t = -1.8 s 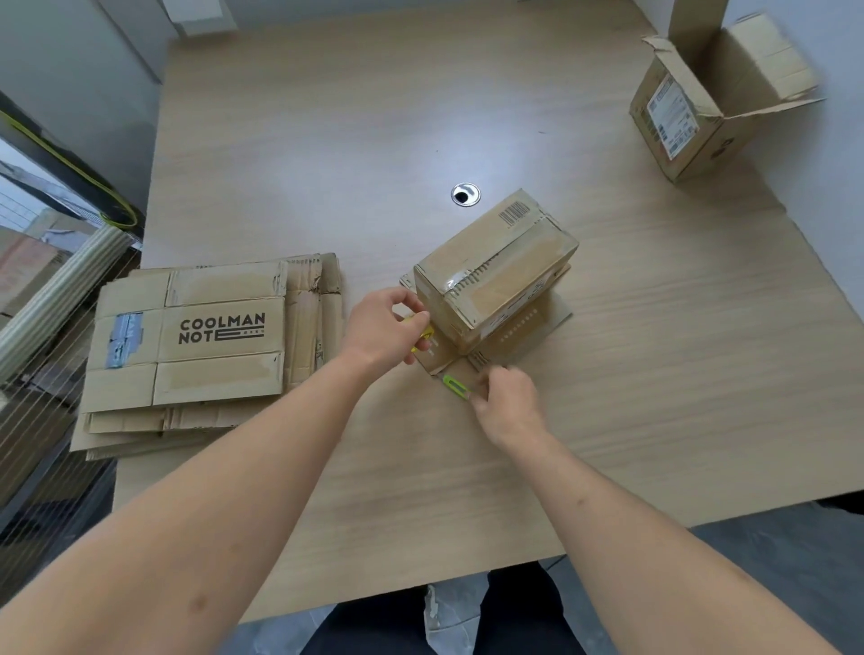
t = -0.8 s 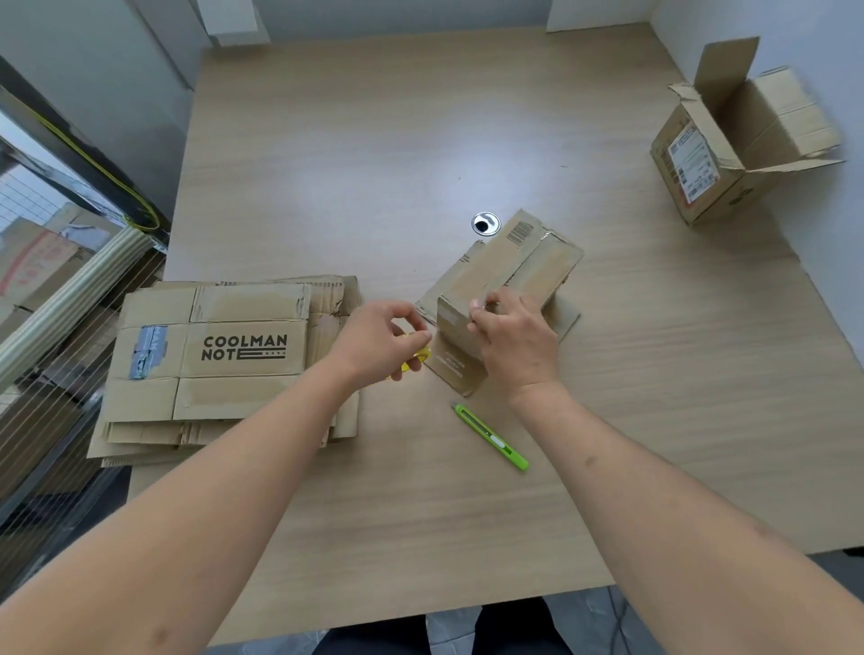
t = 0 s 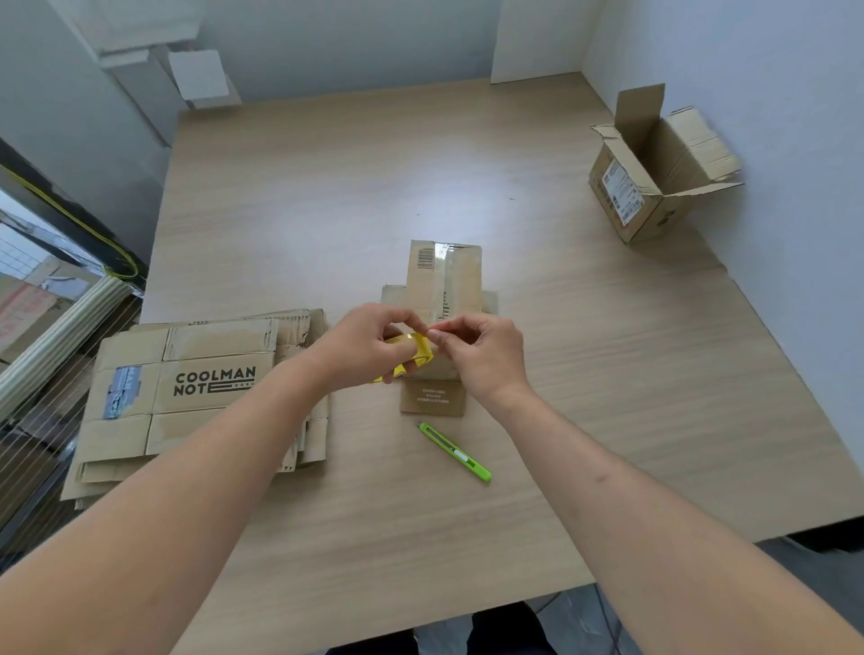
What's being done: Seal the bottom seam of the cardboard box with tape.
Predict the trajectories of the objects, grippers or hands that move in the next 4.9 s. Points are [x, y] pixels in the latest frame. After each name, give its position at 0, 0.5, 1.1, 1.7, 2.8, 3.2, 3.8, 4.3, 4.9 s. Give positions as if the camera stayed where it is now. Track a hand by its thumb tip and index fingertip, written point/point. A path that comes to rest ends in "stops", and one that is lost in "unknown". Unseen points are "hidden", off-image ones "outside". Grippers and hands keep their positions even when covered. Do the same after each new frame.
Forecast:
small brown cardboard box with barcode: [441, 308] [441, 308] [439, 314] [439, 312] [456, 306] stops
yellow roll of clear tape: [406, 355] [387, 346] [381, 341] [382, 338] [397, 359] [399, 358] [401, 360] [397, 356] [406, 350]
green utility knife: [455, 451] [455, 451] [455, 451] [455, 451] [455, 451] [455, 451] [454, 441] [446, 365] [449, 376]
left hand: [409, 343]/[429, 342] [403, 338]/[422, 304] [407, 343]/[421, 316] [401, 344]/[415, 316] [420, 361]/[423, 314] [410, 350]/[407, 349] [412, 351]/[412, 352] [413, 346]/[410, 349] [420, 344]/[419, 347]
right hand: [430, 335]/[432, 333] [475, 329]/[477, 332] [488, 351]/[487, 352] [477, 350]/[490, 353] [462, 340]/[467, 350] [455, 349]/[457, 335] [455, 451]/[467, 445] [455, 369]/[449, 397] [455, 374]/[462, 391]

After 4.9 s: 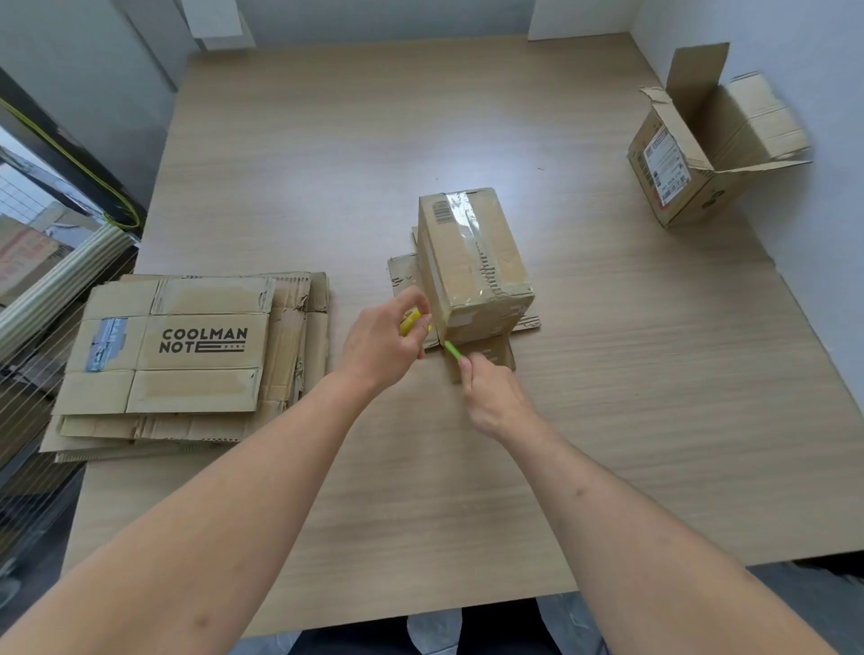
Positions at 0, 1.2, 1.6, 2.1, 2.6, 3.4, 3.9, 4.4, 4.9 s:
small brown cardboard box with barcode: [473, 273] [472, 258] [477, 259] [490, 268] [475, 254] [439, 262] [439, 262] [442, 269] [448, 263]
yellow roll of clear tape: [410, 321] [400, 334] [392, 311] [395, 280] [376, 282] [398, 304] [371, 309] [383, 300] [389, 296]
green utility knife: [456, 354] [462, 420] stops
left hand: [427, 316]/[426, 319] [410, 332]/[412, 334] [405, 306]/[404, 309] [405, 262]/[400, 265] [387, 263]/[382, 265] [401, 302]/[419, 283] [399, 304]/[415, 259] [415, 299]/[420, 271] [419, 298]/[423, 271]
right hand: [462, 353]/[469, 372] [465, 314]/[469, 302] [492, 318]/[479, 260] [435, 296]/[488, 271] [421, 288]/[453, 239] [428, 281]/[427, 280] [483, 295]/[483, 298] [491, 298]/[489, 302] [497, 301]/[495, 302]

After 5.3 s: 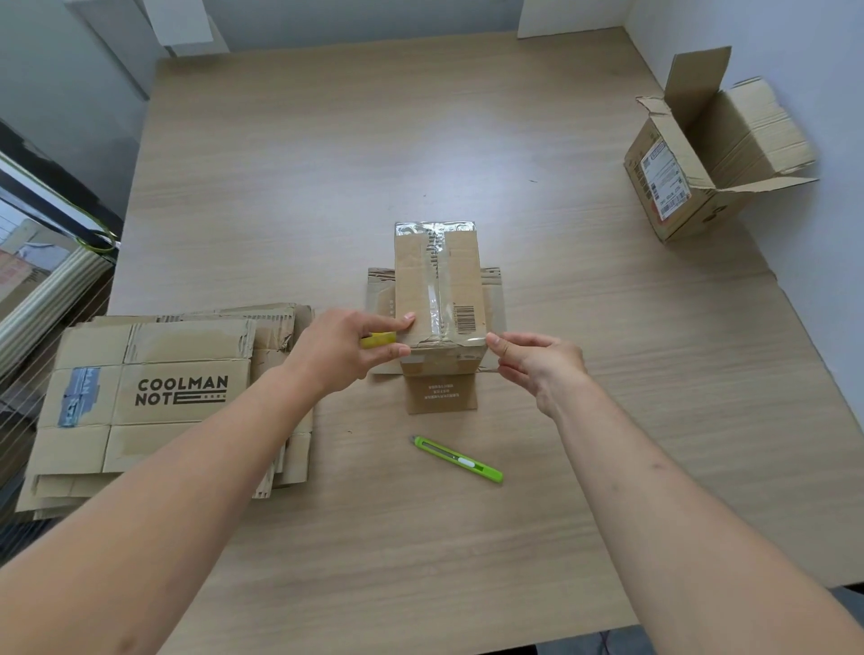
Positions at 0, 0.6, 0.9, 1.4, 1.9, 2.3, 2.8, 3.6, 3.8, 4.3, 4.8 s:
yellow roll of clear tape: [378, 339] [385, 339] [388, 344] [394, 353] [374, 355] [381, 356] [378, 355] [376, 365] [378, 361] [375, 351] [383, 351]
green utility knife: [458, 459] [458, 459] [458, 459] [458, 459] [458, 459] [458, 459] [458, 459] [448, 431] [456, 396] [425, 364] [422, 363]
left hand: [409, 348]/[412, 317] [418, 346]/[420, 315] [419, 348]/[419, 316] [400, 359]/[425, 309] [389, 343]/[384, 348] [394, 345]/[389, 349] [391, 341]/[386, 346] [388, 348]/[384, 355] [389, 342]/[385, 349] [391, 342]/[389, 350] [399, 345]/[397, 352]
right hand: [484, 338]/[500, 340] [486, 314]/[494, 318] [469, 345]/[471, 352] [448, 341]/[440, 343] [456, 333]/[454, 338] [429, 354]/[450, 349] [449, 345]/[447, 332] [456, 444]/[462, 443] [454, 408]/[466, 428] [429, 367]/[434, 400] [425, 366]/[434, 386]

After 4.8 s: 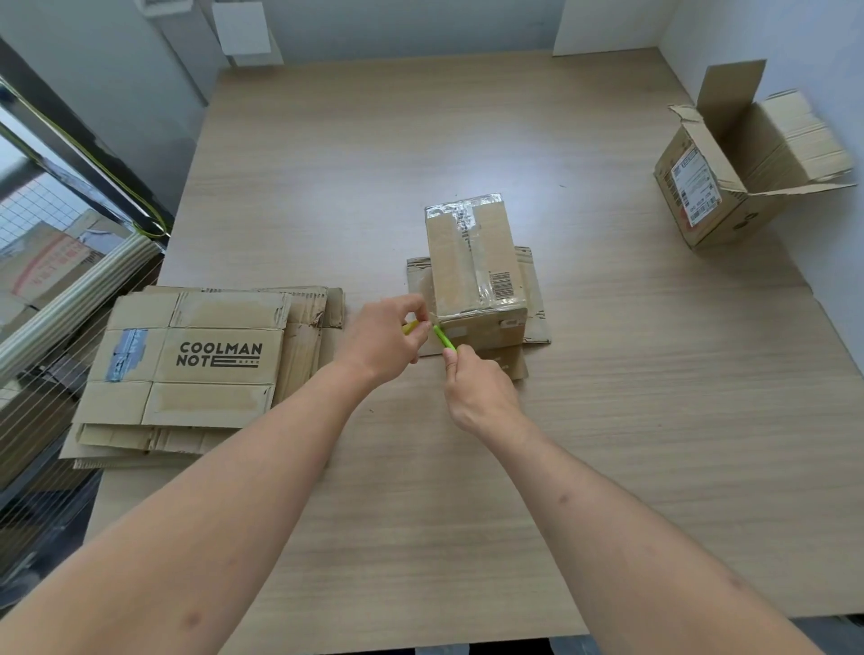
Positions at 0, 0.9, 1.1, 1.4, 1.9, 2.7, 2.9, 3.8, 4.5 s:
yellow roll of clear tape: [410, 327] [401, 324] [401, 323] [404, 322] [386, 327] [403, 321] [405, 324] [402, 412] [388, 445]
green utility knife: [447, 342] [454, 414] [452, 409] [464, 414] stops
left hand: [426, 322]/[423, 328] [417, 317]/[415, 324] [417, 316]/[417, 324] [418, 313]/[416, 320] [402, 320]/[400, 327] [410, 303]/[405, 310] [414, 311]/[410, 309] [406, 411]/[419, 398] [424, 390]/[426, 365]
right hand: [449, 344]/[457, 368] [480, 427]/[468, 413] [464, 411]/[463, 396] [446, 317]/[456, 300] [456, 308]/[469, 307] [422, 312]/[427, 318] [429, 316]/[435, 325] [507, 344]/[487, 283] [519, 346]/[486, 292]

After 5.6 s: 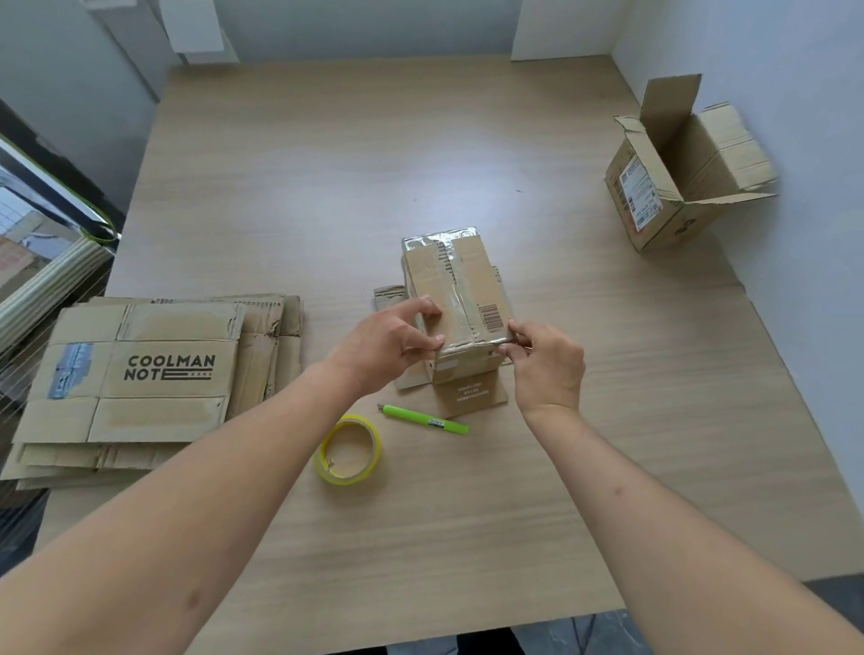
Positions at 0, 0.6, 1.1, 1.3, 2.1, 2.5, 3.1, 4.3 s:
small brown cardboard box with barcode: [454, 311] [455, 308] [454, 290] [452, 306] [456, 288] [433, 282] [430, 278] [414, 263]
left hand: [435, 352]/[441, 349] [428, 354]/[436, 336] [405, 334]/[451, 311] [408, 306]/[432, 271] [389, 326]/[419, 291] [390, 331]/[418, 312] [398, 323]/[407, 311] [385, 285]/[363, 267]
right hand: [499, 349]/[508, 325] [519, 342]/[514, 336] [476, 356]/[488, 308] [503, 342]/[501, 286] [415, 348]/[464, 270] [449, 345]/[442, 312] [478, 333]/[464, 320] [480, 312]/[448, 314]

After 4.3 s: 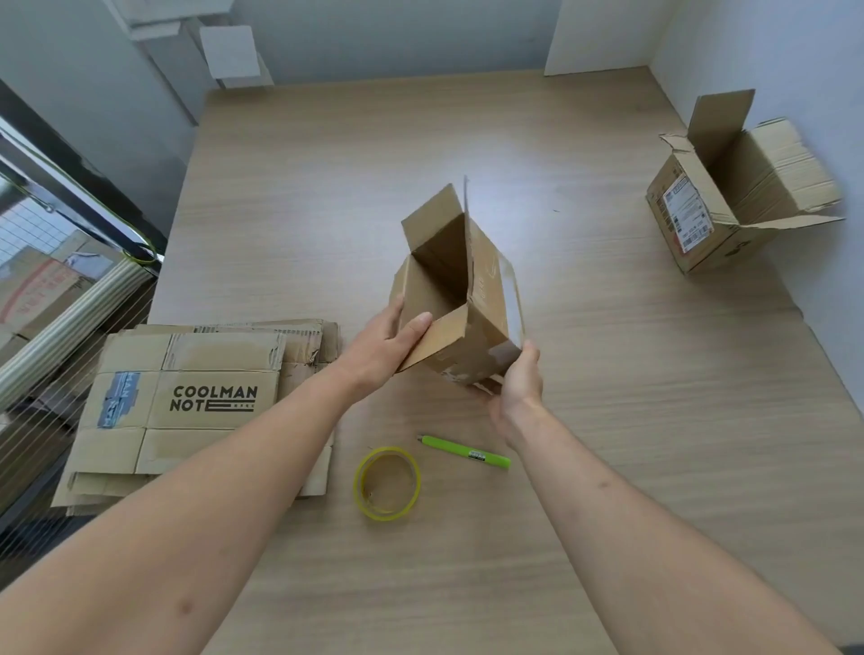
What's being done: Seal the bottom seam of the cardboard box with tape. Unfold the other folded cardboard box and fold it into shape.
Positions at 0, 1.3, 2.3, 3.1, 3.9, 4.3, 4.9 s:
small brown cardboard box with barcode: [459, 297] [503, 302] [583, 270] [593, 216] [613, 221] stops
flattened COOLMAN NOTE cardboard box: [182, 402] [182, 402] [182, 402] [182, 402] [182, 402] [182, 402] [207, 397]
left hand: [429, 319]/[403, 296] [489, 345]/[462, 286] [641, 300]/[594, 257] [626, 236]/[596, 201] [431, 410]/[399, 357] [192, 474]/[177, 419] [154, 413]/[136, 379]
right hand: [524, 344]/[490, 345] [560, 341]/[570, 306] [694, 286]/[683, 256] [672, 232]/[667, 208] [484, 394]/[469, 358] [245, 463]/[262, 445] [247, 396]/[274, 356]

